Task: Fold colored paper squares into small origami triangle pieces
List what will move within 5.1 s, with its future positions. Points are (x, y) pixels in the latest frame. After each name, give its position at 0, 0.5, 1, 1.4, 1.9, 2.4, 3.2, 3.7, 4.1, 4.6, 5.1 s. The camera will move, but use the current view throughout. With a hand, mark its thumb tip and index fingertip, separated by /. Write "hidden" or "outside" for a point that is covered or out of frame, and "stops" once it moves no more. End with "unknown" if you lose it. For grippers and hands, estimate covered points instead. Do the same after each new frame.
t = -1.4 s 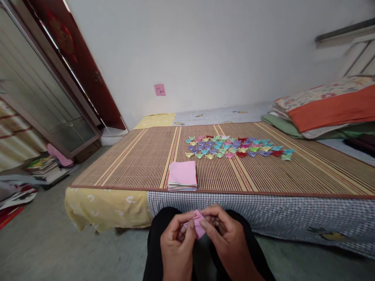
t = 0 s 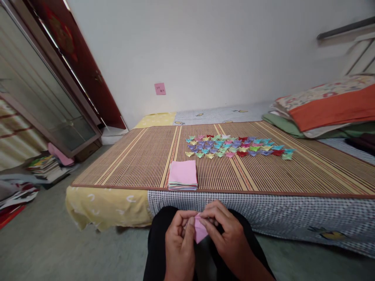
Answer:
small folded pink origami paper: (200, 228) (201, 230) (199, 230) (200, 229) (200, 229) (204, 235) (204, 232) (200, 226) stops
left hand: (194, 216)/(197, 217) (196, 218)/(201, 219) (199, 220)/(197, 217) (198, 219)/(200, 222) (197, 219)/(200, 222) (199, 223)/(203, 229) (205, 222)/(210, 236) (198, 216)/(200, 228) (198, 217)/(200, 226) (197, 216)/(200, 229) (200, 217)/(204, 226)
right hand: (204, 217)/(201, 224) (207, 218)/(203, 228) (205, 219)/(201, 224) (204, 221)/(204, 223) (202, 220)/(204, 225) (205, 219)/(207, 229) (205, 219)/(206, 221) (205, 215)/(210, 227) (204, 216)/(209, 232) (204, 217)/(205, 227) (201, 217)/(207, 229)

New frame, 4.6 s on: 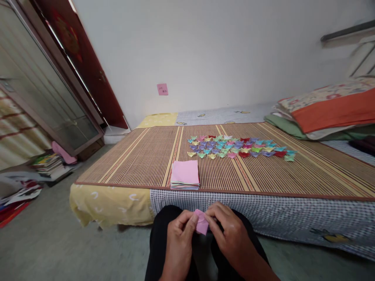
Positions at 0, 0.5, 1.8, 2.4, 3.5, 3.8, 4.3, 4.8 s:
small folded pink origami paper: (201, 222) (202, 222) (204, 231) (203, 231) (201, 226) (200, 226) stops
left hand: (200, 214)/(203, 227) (203, 215)/(206, 224) (203, 221)/(197, 205) (200, 221)/(204, 221) (194, 216)/(199, 227) (206, 223)/(201, 232) (197, 219)/(197, 229) (197, 220)/(196, 228)
right hand: (207, 215)/(207, 225) (204, 215)/(209, 227) (201, 216)/(203, 226) (203, 216)/(201, 224) (203, 212)/(205, 222) (202, 211)/(204, 221) (199, 217)/(200, 222) (202, 218)/(198, 223)

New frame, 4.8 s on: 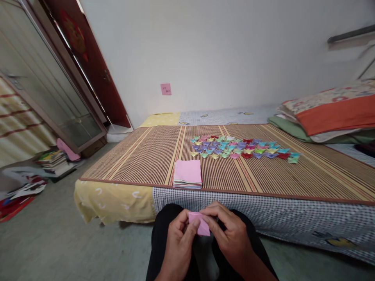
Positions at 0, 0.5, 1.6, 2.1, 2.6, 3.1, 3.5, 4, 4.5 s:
small folded pink origami paper: (200, 223) (199, 226) (204, 173) (204, 152) (202, 151) (202, 152) (204, 156) (197, 151) (194, 149)
left hand: (200, 217)/(199, 225) (192, 215)/(198, 228) (208, 168)/(203, 175) (205, 145)/(203, 153) (203, 144)/(202, 152) (206, 148)/(205, 155) (204, 151)/(203, 157) (198, 146)/(195, 152) (196, 145)/(194, 151)
right hand: (206, 215)/(201, 220) (203, 215)/(202, 224) (202, 165)/(204, 167) (205, 146)/(206, 154) (208, 143)/(207, 149) (207, 145)/(208, 149) (205, 150)/(206, 154) (205, 148)/(199, 147) (197, 149)/(194, 153)

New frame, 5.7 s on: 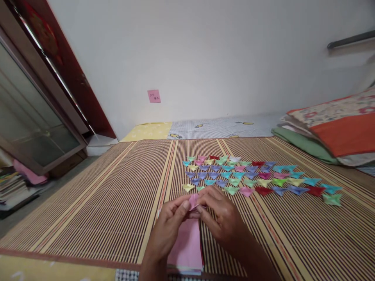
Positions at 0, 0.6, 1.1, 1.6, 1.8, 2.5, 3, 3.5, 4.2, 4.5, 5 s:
small folded pink origami paper: (193, 204) (191, 206) (190, 207) (187, 209) (188, 210) (188, 210) (189, 209) (190, 212) stops
left hand: (193, 201)/(202, 197) (191, 200)/(193, 200) (192, 198)/(197, 200) (190, 199)/(194, 201) (192, 201)/(196, 202) (191, 203)/(195, 214) (190, 201)/(196, 213) (188, 201)/(193, 201) (188, 199)/(186, 208) (190, 198)/(190, 210) (201, 207)/(197, 203)
right hand: (201, 204)/(201, 214) (197, 209)/(190, 217) (197, 208)/(188, 214) (191, 210)/(184, 218) (191, 208)/(186, 217) (193, 208)/(192, 217) (195, 209)/(195, 218) (193, 214)/(190, 210) (195, 203)/(198, 211) (195, 202)/(197, 210) (196, 202)/(191, 203)

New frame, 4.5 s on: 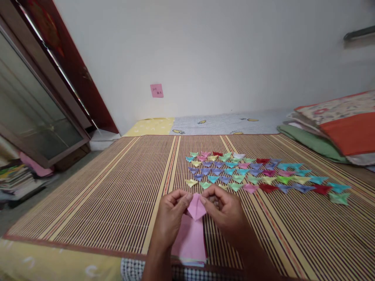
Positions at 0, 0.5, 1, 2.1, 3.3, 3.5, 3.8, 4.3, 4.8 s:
small folded pink origami paper: (196, 207) (197, 207) (201, 202) (211, 213) (210, 206) stops
left hand: (195, 193)/(194, 204) (206, 201)/(201, 198) (211, 204)/(207, 209) (206, 218)/(213, 205) (206, 200)/(207, 207) (207, 200)/(207, 206) (205, 200)/(206, 196) (205, 198)/(207, 213) (211, 200)/(211, 210)
right hand: (200, 197)/(202, 204) (201, 197)/(196, 197) (209, 192)/(208, 197) (210, 196)/(210, 199) (209, 197)/(210, 199) (210, 197)/(210, 201) (210, 198)/(210, 201) (207, 196)/(208, 205) (207, 198)/(209, 203)

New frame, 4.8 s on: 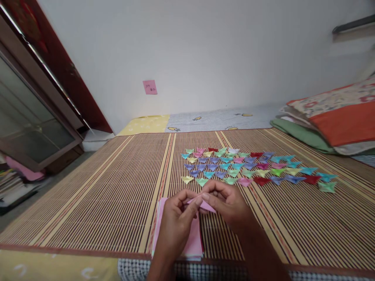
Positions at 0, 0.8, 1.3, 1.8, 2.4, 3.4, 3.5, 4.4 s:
small folded pink origami paper: (203, 203) (191, 195) (191, 195) (201, 199) (198, 194) (196, 192) stops
left hand: (205, 195)/(205, 206) (195, 192)/(193, 205) (197, 192)/(193, 208) (204, 198)/(211, 210) (204, 196)/(204, 208) (195, 191)/(199, 203) (192, 189)/(196, 202) (196, 193)/(195, 192)
right hand: (201, 194)/(203, 199) (199, 194)/(202, 205) (200, 193)/(202, 206) (203, 188)/(205, 199) (201, 190)/(201, 195) (200, 196)/(201, 207) (202, 194)/(202, 205) (200, 187)/(202, 194)

